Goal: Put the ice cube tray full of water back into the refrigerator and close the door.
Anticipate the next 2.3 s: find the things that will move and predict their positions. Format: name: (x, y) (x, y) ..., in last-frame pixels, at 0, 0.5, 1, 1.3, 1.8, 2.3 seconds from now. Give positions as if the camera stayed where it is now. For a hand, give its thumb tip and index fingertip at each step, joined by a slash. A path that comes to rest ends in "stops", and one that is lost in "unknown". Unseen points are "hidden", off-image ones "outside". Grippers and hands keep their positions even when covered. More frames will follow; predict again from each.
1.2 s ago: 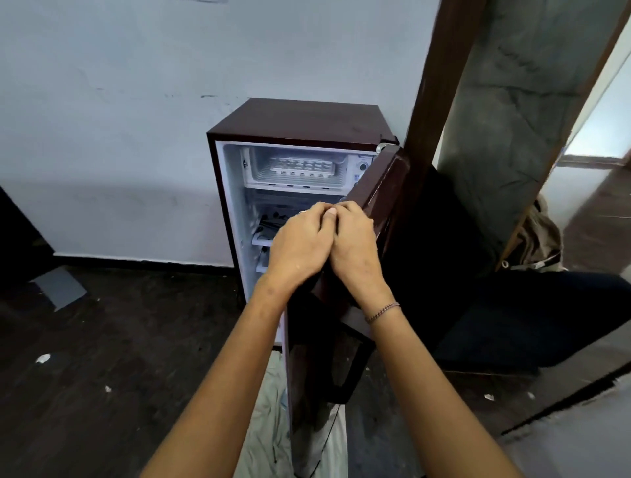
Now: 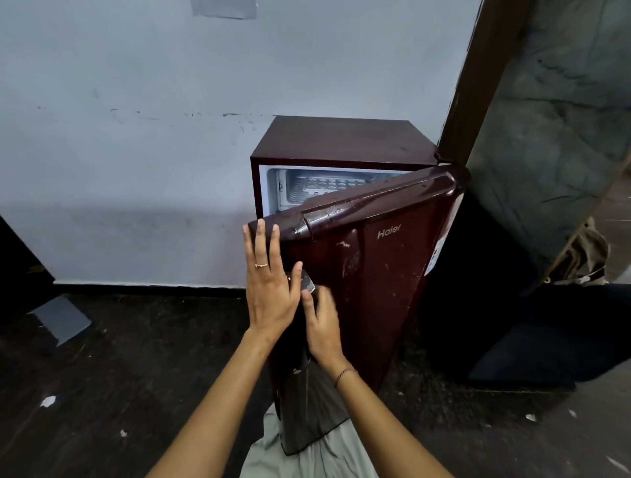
maroon refrigerator door: (355, 291) (340, 284) (336, 256) (342, 243) stops
left hand: (299, 260)/(270, 225) (287, 281)/(270, 261) (271, 251)/(272, 246) (268, 237)/(271, 232) (266, 231)/(270, 227) (265, 229)/(270, 228)
right hand: (302, 289)/(304, 284) (278, 314)/(289, 297) (262, 281)/(265, 274) (260, 264)/(265, 257) (256, 253)/(265, 251) (259, 257)/(266, 255)

